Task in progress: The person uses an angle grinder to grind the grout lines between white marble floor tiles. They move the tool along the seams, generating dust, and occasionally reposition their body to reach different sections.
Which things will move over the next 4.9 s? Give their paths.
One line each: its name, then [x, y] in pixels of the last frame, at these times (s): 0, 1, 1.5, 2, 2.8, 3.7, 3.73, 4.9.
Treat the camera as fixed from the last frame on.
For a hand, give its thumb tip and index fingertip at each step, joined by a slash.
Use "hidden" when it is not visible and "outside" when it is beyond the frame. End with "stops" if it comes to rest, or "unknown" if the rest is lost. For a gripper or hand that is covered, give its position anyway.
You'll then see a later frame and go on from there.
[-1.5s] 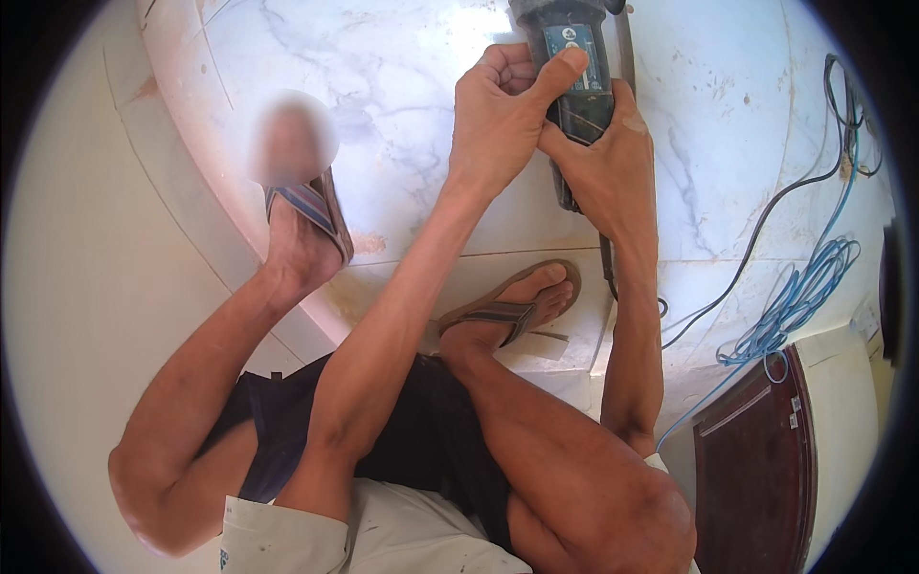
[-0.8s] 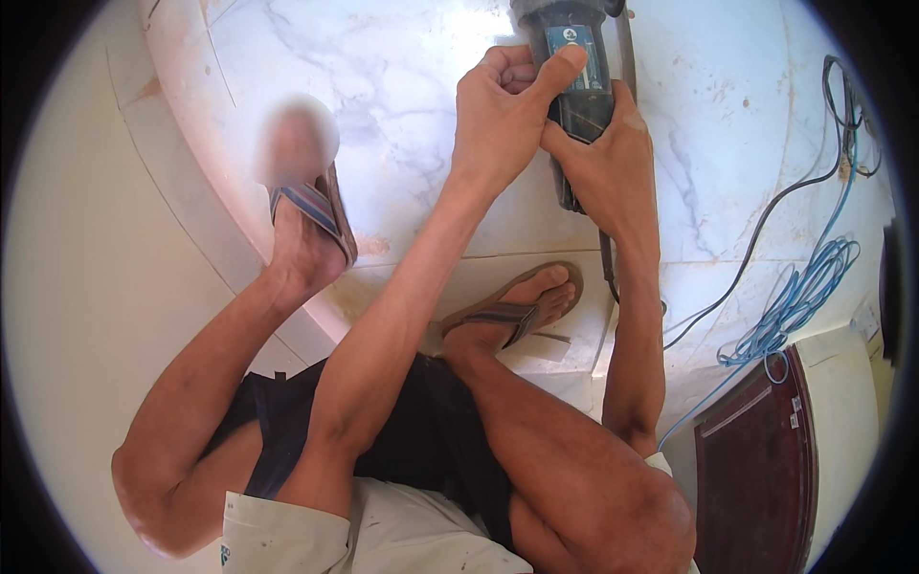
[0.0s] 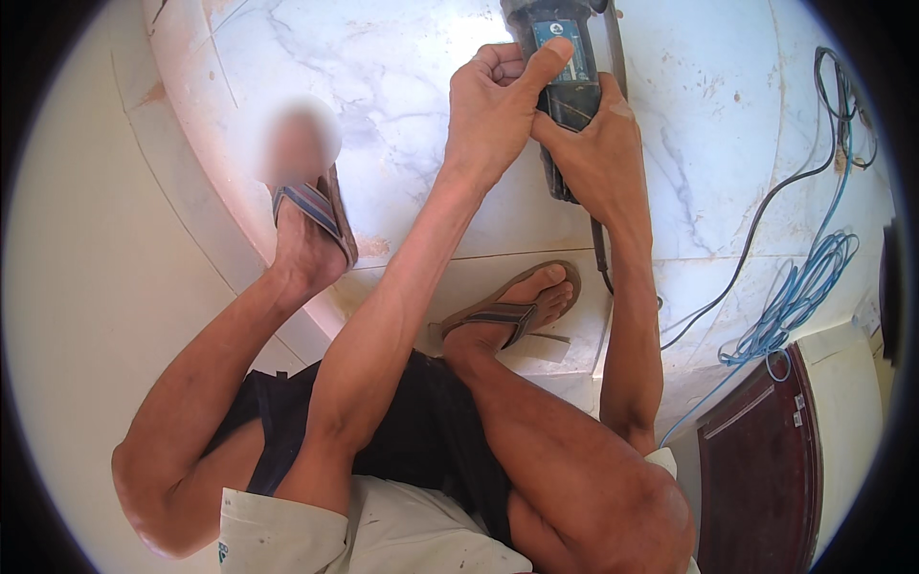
corded angle grinder: [563, 65] [564, 74] [567, 80] [567, 82] [568, 77] [568, 89] [568, 90] [571, 105]
left hand: [566, 50]/[540, 59] [573, 60]/[550, 72] [576, 68]/[553, 77] [575, 66]/[552, 79] [575, 62]/[555, 74] [576, 78]/[553, 86] [577, 79]/[553, 87] [580, 96]/[556, 103]
right hand: [521, 111]/[567, 94] [525, 120]/[570, 104] [528, 125]/[573, 111] [528, 127]/[568, 113] [528, 122]/[573, 111] [531, 136]/[571, 121] [531, 137]/[570, 122] [534, 153]/[569, 136]

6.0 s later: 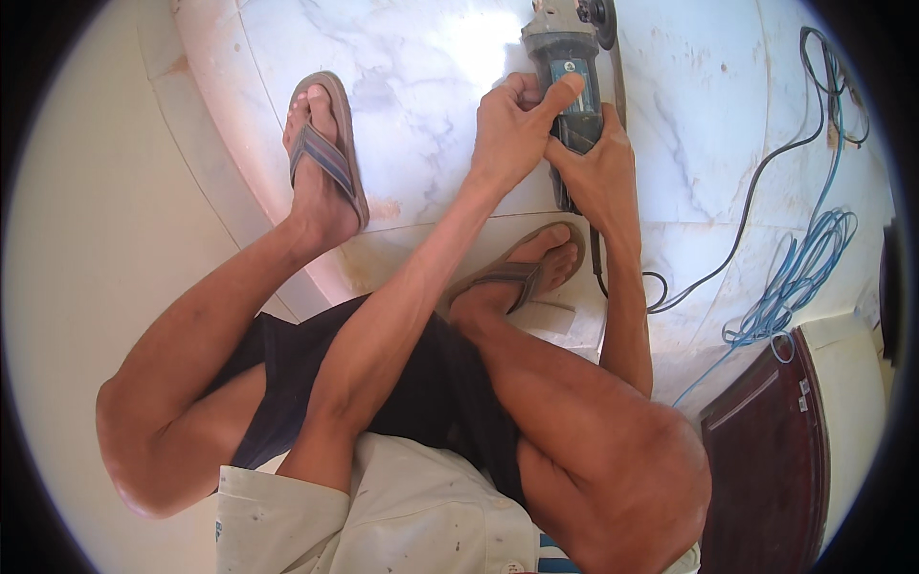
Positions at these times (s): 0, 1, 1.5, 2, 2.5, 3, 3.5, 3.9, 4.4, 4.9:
corded angle grinder: [572, 93] [574, 120] [575, 135] [576, 151] [578, 174] [579, 199] [579, 216] [582, 231] [582, 242] [582, 254]
left hand: [578, 86]/[557, 93] [580, 113]/[563, 116] [581, 127]/[564, 127] [583, 147]/[567, 146] [583, 167]/[571, 169] [583, 194]/[570, 197] [584, 216]/[567, 218] [585, 230]/[570, 228] [585, 241]/[573, 239] [585, 255]/[575, 249]
right hand: [536, 132]/[575, 120] [540, 159]/[577, 145] [540, 174]/[579, 156] [544, 191]/[581, 172] [547, 213]/[584, 191] [546, 236]/[581, 217] [548, 256]/[581, 234] [550, 267]/[582, 247] [550, 278]/[581, 260] [549, 289]/[580, 268]

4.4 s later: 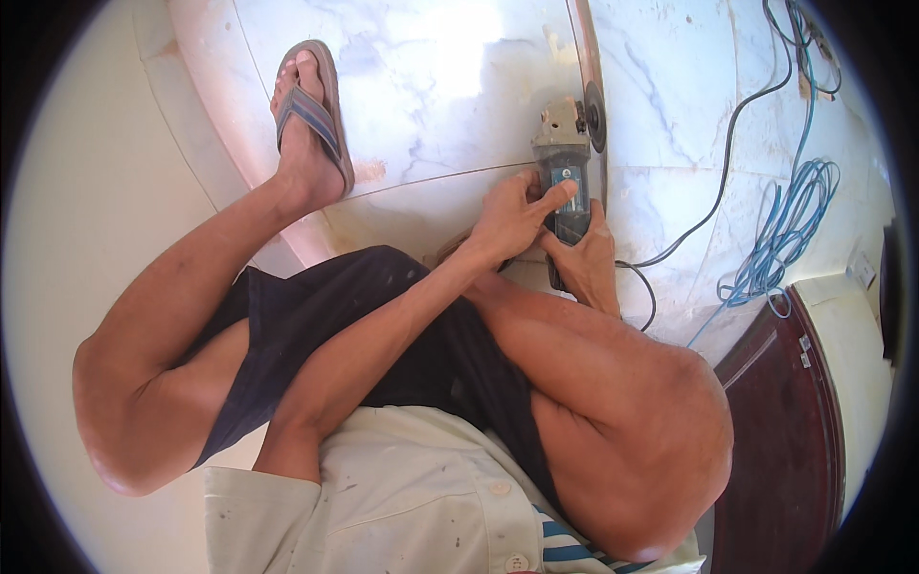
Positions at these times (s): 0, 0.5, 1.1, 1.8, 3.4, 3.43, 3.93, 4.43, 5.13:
corded angle grinder: [569, 191] [570, 204] [572, 210] [572, 176] [555, 69] [556, 69] [556, 71] [547, 38] [544, 28]
left hand: [572, 185]/[559, 191] [573, 201]/[562, 202] [578, 209]/[567, 199] [578, 175]/[558, 175] [558, 59]/[539, 77] [558, 60]/[540, 78] [561, 63]/[542, 81] [551, 24]/[537, 44] [550, 13]/[531, 35]
right hand: [540, 228]/[569, 212] [540, 239]/[568, 220] [542, 249]/[569, 233] [540, 217]/[573, 199] [527, 106]/[560, 97] [528, 108]/[561, 98] [529, 111]/[560, 99] [519, 75]/[558, 66] [516, 63]/[557, 57]

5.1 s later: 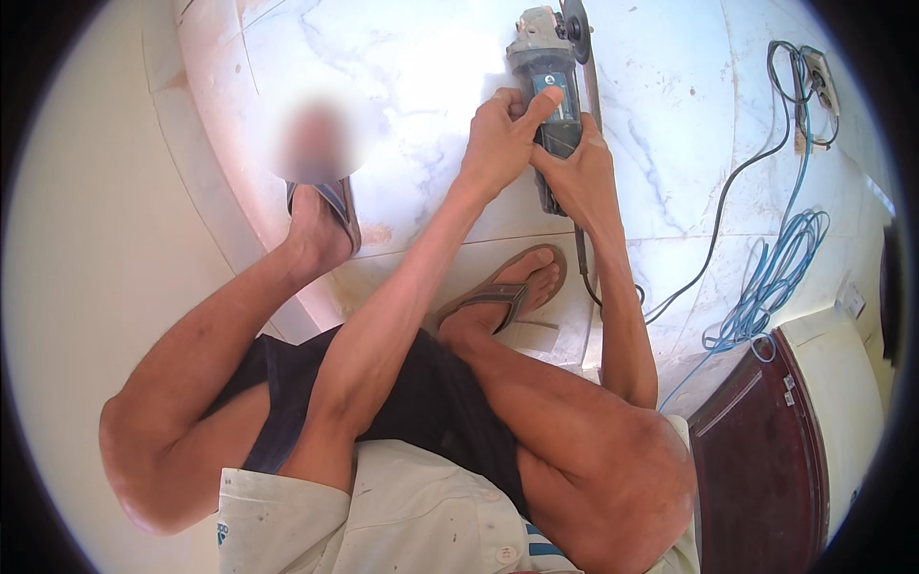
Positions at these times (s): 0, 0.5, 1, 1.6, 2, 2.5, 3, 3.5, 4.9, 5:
corded angle grinder: [551, 103] [554, 105] [554, 126] [557, 149] [555, 140] [557, 156] [557, 168] [559, 174] [561, 210] [560, 207]
left hand: [560, 93]/[537, 106] [560, 93]/[541, 106] [560, 120]/[540, 127] [562, 139]/[545, 149] [560, 132]/[542, 140] [563, 151]/[546, 159] [562, 162]/[545, 167] [564, 170]/[549, 175] [566, 208]/[551, 211] [566, 205]/[549, 208]
right hand: [522, 144]/[561, 130] [523, 143]/[559, 129] [525, 165]/[560, 146] [526, 185]/[559, 166] [524, 177]/[561, 159] [527, 196]/[563, 176] [530, 206]/[561, 187] [532, 215]/[563, 194] [535, 248]/[565, 229] [534, 245]/[564, 227]

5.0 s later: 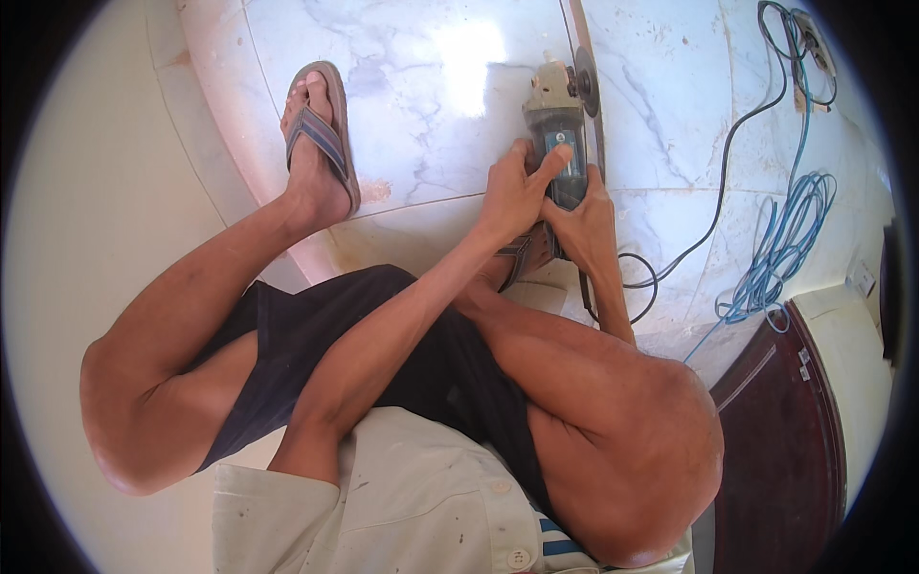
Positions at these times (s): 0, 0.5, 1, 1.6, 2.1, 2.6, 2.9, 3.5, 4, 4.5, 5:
corded angle grinder: [561, 155] [562, 161] [562, 174] [566, 175] [569, 194] [569, 207] [568, 212] [565, 145] [539, 2] outside outside
left hand: [566, 150]/[550, 160] [566, 154]/[553, 164] [569, 168]/[554, 177] [575, 168]/[557, 177] [581, 189]/[560, 195] [581, 203]/[561, 204] [581, 207]/[560, 212] [571, 136]/[553, 146] outside/[535, 12] outside outside
right hand: [536, 192]/[567, 178] [537, 198]/[567, 182] [534, 211]/[568, 190] [536, 213]/[568, 194] [539, 230]/[572, 214] [541, 243]/[571, 227] [539, 249]/[572, 226] [534, 189]/[569, 165] [510, 43]/[552, 32] outside outside

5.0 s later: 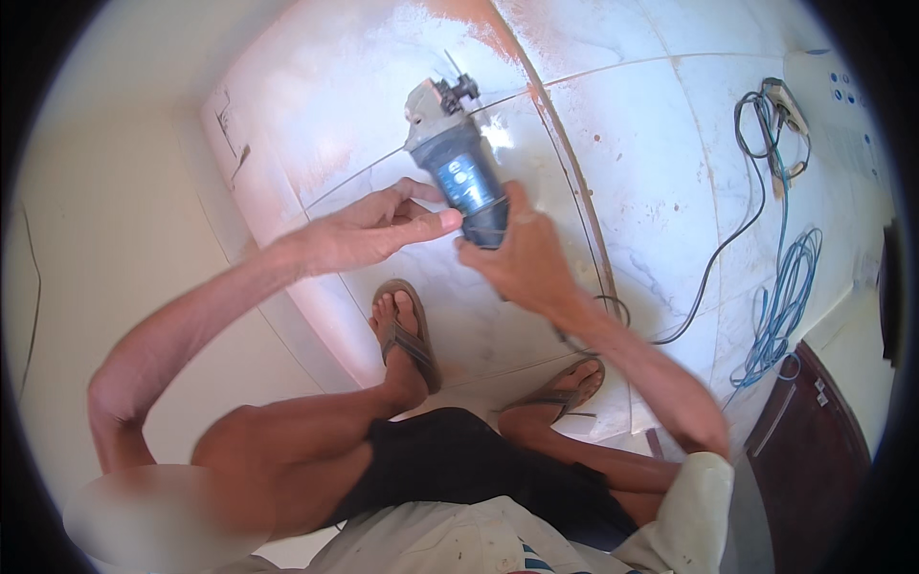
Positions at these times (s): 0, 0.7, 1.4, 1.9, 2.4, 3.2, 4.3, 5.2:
corded angle grinder: [464, 181] [406, 116] [408, 112] [413, 115] [412, 112] [413, 108] [382, 138] [501, 192]
left hand: [462, 222]/[439, 212] [414, 146]/[423, 117] [412, 141]/[430, 106] [416, 142]/[428, 104] [416, 140]/[427, 109] [420, 136]/[422, 105] [405, 160]/[397, 132] [229, 331]/[256, 308]
right hand: [460, 244]/[499, 202] [343, 147]/[397, 141] [346, 129]/[396, 133] [348, 130]/[395, 132] [349, 125]/[399, 128] [348, 120]/[390, 124] [352, 168]/[383, 158] [484, 277]/[540, 204]

